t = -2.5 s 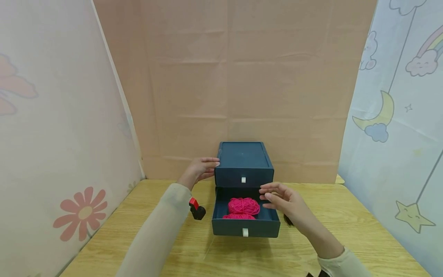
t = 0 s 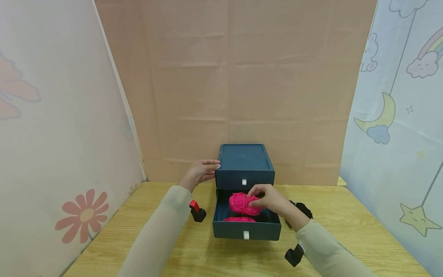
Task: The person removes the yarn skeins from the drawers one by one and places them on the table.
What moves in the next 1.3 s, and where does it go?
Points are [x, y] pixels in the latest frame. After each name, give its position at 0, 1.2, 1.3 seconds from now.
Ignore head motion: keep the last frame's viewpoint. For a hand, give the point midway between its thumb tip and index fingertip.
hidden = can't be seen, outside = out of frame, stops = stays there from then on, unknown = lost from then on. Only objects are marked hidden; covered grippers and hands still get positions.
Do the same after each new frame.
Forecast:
plump pink yarn skein: [245, 204] [310, 175] [315, 179]
right hand: [252, 204] [322, 179] [325, 183]

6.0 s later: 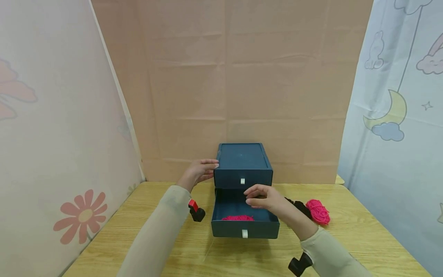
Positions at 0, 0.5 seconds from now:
right hand: [250, 200] [244, 215]

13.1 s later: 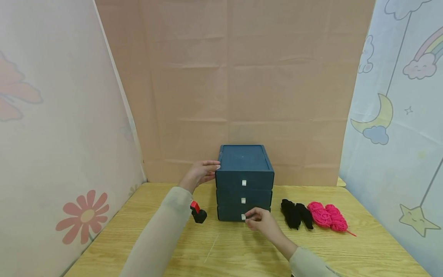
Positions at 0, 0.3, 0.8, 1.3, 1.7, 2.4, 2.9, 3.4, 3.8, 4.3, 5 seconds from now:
blue bottom drawer: [244, 215] [244, 215] [244, 215] [243, 215] [243, 215] [246, 225] [247, 234] [247, 242] [248, 248] [248, 252] [249, 254]
right hand: [249, 221] [249, 222] [246, 221] [247, 221] [246, 224] [248, 236] [249, 248] [251, 258] [252, 266] [253, 271] [255, 272]

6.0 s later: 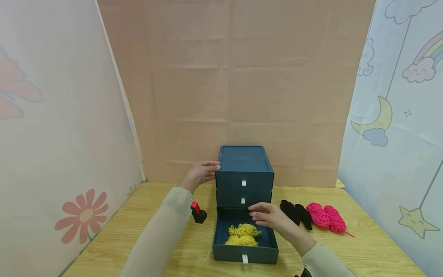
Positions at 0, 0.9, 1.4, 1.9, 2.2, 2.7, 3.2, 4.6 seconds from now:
frizzy yellow yarn skein: [245, 230] [245, 230] [244, 231] [244, 229] [246, 220] [278, 202] [301, 216] [303, 243]
right hand: [255, 215] [246, 229] [246, 235] [247, 232] [251, 221] [284, 204] [308, 217] [309, 244]

